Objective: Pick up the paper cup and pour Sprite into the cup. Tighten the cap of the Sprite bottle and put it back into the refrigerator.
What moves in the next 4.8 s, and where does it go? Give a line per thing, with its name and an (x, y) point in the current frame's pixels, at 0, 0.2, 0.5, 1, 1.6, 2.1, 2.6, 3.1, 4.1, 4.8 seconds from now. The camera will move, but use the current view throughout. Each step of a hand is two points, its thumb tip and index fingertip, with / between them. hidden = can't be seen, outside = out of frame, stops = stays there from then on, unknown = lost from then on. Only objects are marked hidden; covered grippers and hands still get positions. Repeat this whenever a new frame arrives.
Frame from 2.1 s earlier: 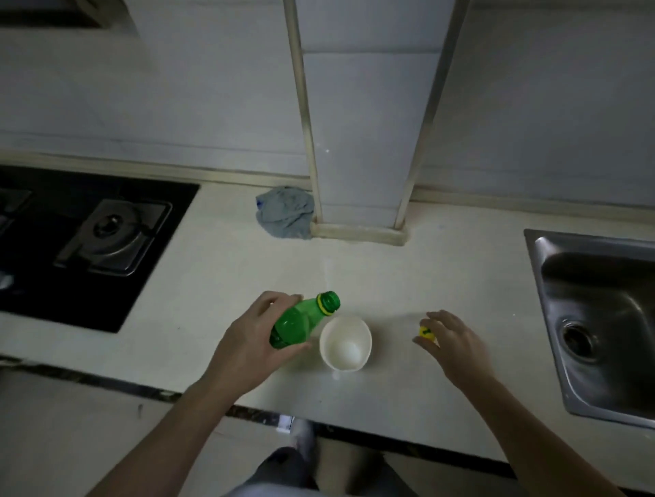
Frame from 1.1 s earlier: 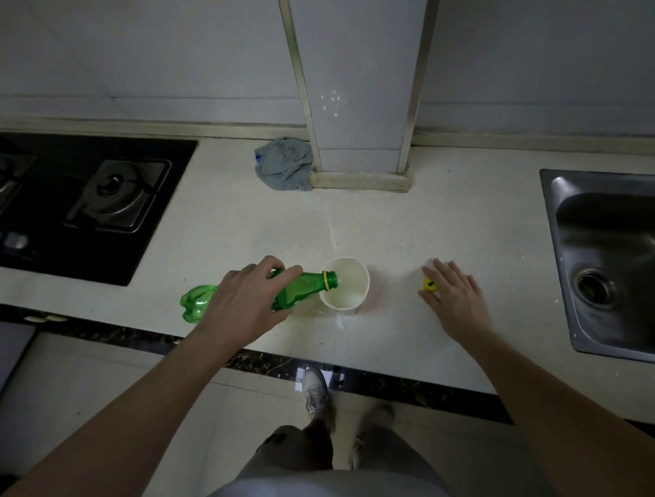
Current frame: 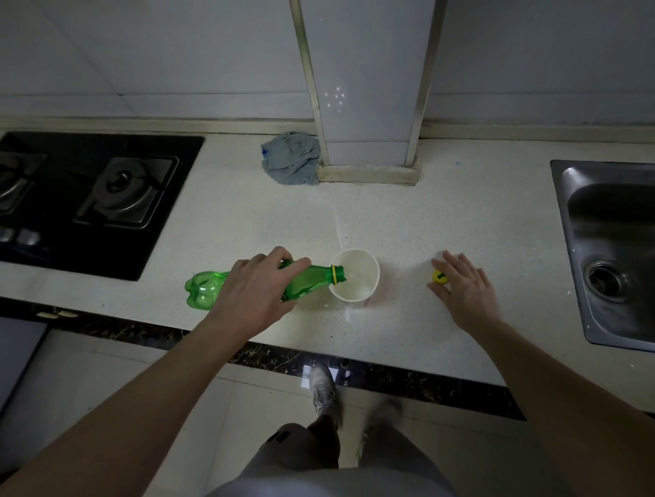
green Sprite bottle: (261, 285) (261, 284) (261, 281) (260, 279) (255, 277) (257, 278) (281, 283) (291, 174) (257, 6) outside
yellow bottle cap: (440, 276) (440, 276) (440, 276) (440, 276) (441, 276) (440, 277) (432, 279) (364, 112) outside outside
left hand: (292, 304)/(303, 265) (293, 303)/(304, 263) (292, 301)/(304, 262) (290, 300)/(302, 260) (284, 299)/(298, 260) (285, 300)/(299, 261) (312, 295)/(307, 256) (321, 195)/(295, 146) outside outside
right hand: (432, 286)/(437, 262) (433, 286)/(437, 263) (432, 287)/(437, 262) (432, 286)/(437, 262) (432, 286)/(437, 262) (432, 287)/(442, 262) (425, 291)/(436, 276) (355, 121)/(357, 100) outside unknown

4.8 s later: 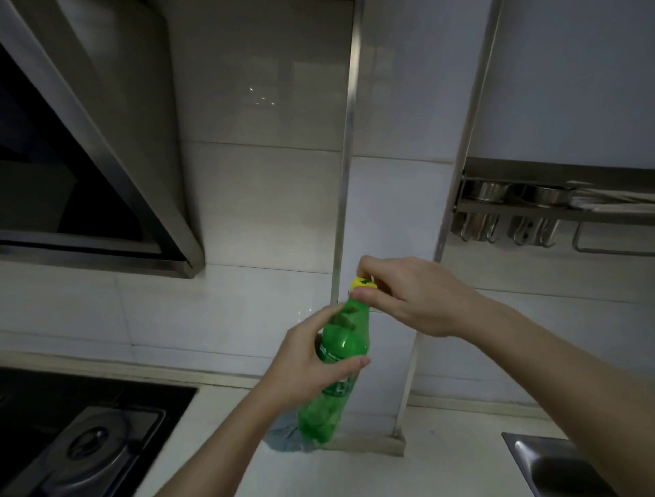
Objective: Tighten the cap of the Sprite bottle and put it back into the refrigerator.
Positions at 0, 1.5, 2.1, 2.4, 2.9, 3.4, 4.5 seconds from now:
green Sprite bottle: (336, 367) (383, 363) (352, 305) (323, 325) (245, 366) outside hidden
yellow bottle cap: (363, 285) (407, 279) (356, 233) (324, 258) (241, 290) outside hidden
left hand: (370, 362)/(358, 311) (418, 357)/(404, 329) (382, 292)/(357, 266) (351, 309)/(325, 285) (278, 346)/(237, 327) outside unknown
right hand: (353, 290)/(368, 289) (387, 264)/(423, 288) (370, 353)/(370, 335) (322, 382)/(326, 357) (245, 441)/(250, 410) outside unknown

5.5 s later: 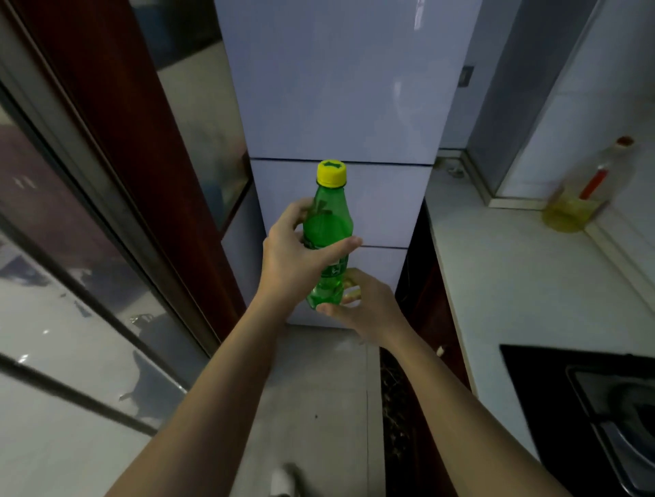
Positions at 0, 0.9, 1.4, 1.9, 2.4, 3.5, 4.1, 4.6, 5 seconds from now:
green Sprite bottle: (327, 243) (275, 74) (231, 20) (189, 21) (185, 24) (156, 81) (251, 46) (295, 26) (310, 26)
yellow bottle cap: (332, 172) (270, 11) outside outside outside outside outside outside outside
upper refrigerator door: (343, 80) (343, 80) (343, 80) outside outside outside outside (614, 18) (614, 18)
left hand: (358, 239)/(328, 213) (292, 63)/(277, 52) (252, 10)/outside (211, 17)/outside (203, 18)/(191, 9) (201, 71)/(186, 47) (293, 34)/(282, 7) (328, 15)/outside (332, 11)/outside
right hand: (318, 306)/(329, 279) (274, 129)/(286, 124) (258, 56)/(252, 39) (226, 34)/(232, 38) (219, 42)/(227, 38) (261, 105)/(260, 88) (287, 163)/(313, 140) (293, 112)/(316, 99) (308, 93)/(323, 85)

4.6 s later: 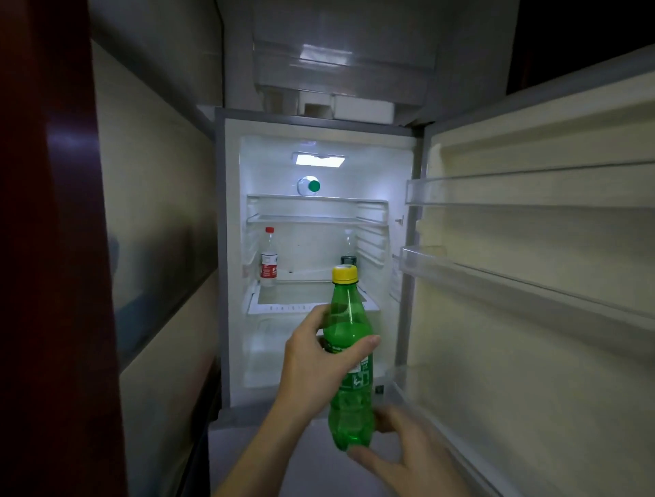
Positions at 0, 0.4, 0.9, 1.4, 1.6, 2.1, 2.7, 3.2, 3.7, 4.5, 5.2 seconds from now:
green Sprite bottle: (349, 364) (326, 323) (314, 288) (304, 269) (299, 263) stops
yellow bottle cap: (345, 274) (324, 257) (312, 239) (303, 228) hidden hidden hidden (297, 228) stops
left hand: (375, 342)/(355, 319) (343, 304)/(327, 287) (328, 271)/(314, 263) (314, 250)/(299, 247) (308, 246)/(294, 242) (304, 250)/(291, 245) (302, 279)/(280, 264) (308, 304)/(299, 292) (313, 328)/(304, 311) outside/(453, 458) outside
right hand: (340, 456)/(352, 412) (318, 378)/(328, 360) (314, 324)/(319, 314) (302, 297)/(307, 293) (295, 289)/(302, 285) (293, 286)/(298, 281) (303, 289)/(310, 277) (316, 300)/(322, 291) (321, 325)/(327, 312) (474, 490)/(475, 455) outside

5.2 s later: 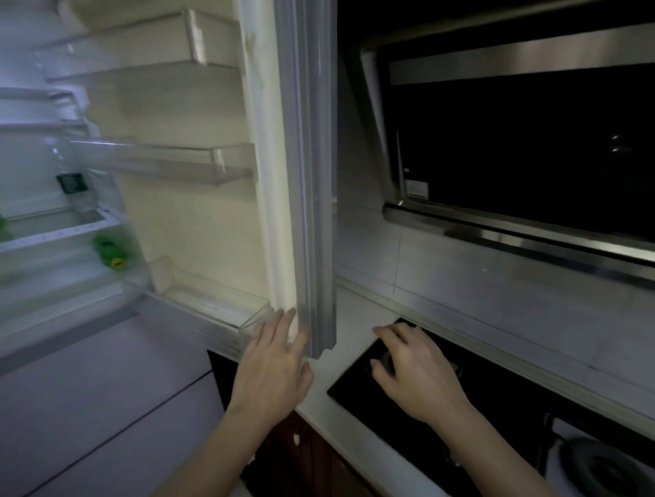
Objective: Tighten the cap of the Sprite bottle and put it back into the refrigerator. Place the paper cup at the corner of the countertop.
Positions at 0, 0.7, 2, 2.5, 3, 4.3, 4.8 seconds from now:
upper refrigerator door: (220, 174) (220, 174) outside outside outside hidden hidden
left hand: (303, 369)/(299, 331) (232, 405)/(229, 349) outside outside outside (290, 341)/(295, 326) (378, 377)/(400, 367)
right hand: (373, 360)/(375, 331) (326, 344)/(323, 316) (17, 402)/outside (29, 353)/outside (22, 347)/outside (306, 341)/(319, 326) (384, 394)/(416, 390)

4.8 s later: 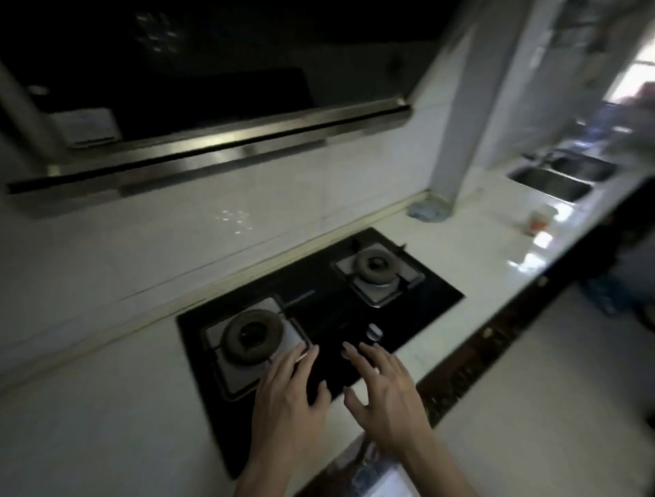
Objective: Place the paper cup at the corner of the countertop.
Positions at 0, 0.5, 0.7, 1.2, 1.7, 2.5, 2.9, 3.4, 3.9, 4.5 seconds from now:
left hand: (322, 388)/(315, 353) (536, 433)/(542, 395) (619, 442)/(614, 405) outside outside outside (622, 194)/(609, 186) (564, 204)/(547, 198) (561, 228)/(531, 224) (564, 218)/(538, 214)
right hand: (346, 390)/(348, 350) (572, 472)/(587, 442) (639, 480)/outside outside outside outside (634, 199)/(626, 187) (570, 212)/(555, 201) (554, 239)/(537, 226) (548, 230)/(532, 222)

